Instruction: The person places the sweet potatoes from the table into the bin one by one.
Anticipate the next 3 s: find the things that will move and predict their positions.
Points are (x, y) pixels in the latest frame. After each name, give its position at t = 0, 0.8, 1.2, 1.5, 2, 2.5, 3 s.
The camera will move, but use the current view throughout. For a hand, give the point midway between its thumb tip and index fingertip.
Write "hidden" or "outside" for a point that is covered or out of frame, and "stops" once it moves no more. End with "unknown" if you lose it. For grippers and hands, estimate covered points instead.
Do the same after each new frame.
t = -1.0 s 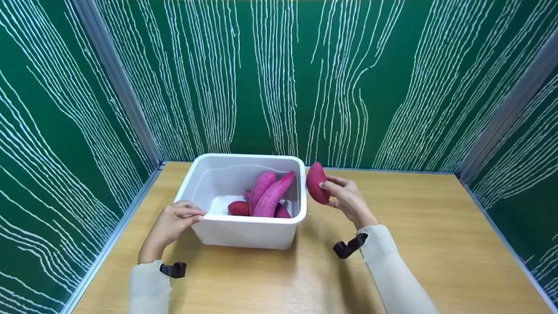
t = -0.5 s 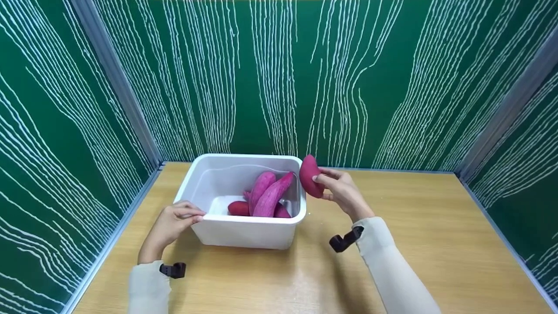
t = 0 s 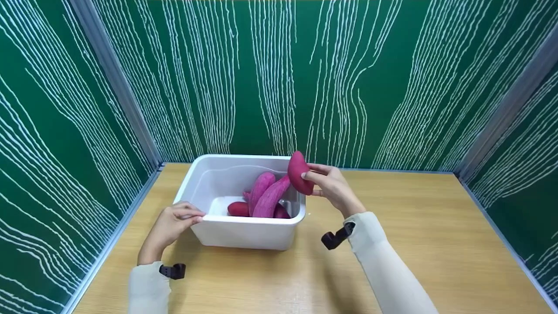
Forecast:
small dark red sweet potato: (299, 173) (281, 173) (274, 174) (271, 175) (270, 174) hidden hidden
right hand: (315, 168) (296, 168) (290, 170) (287, 171) (285, 171) (289, 171) (291, 173)

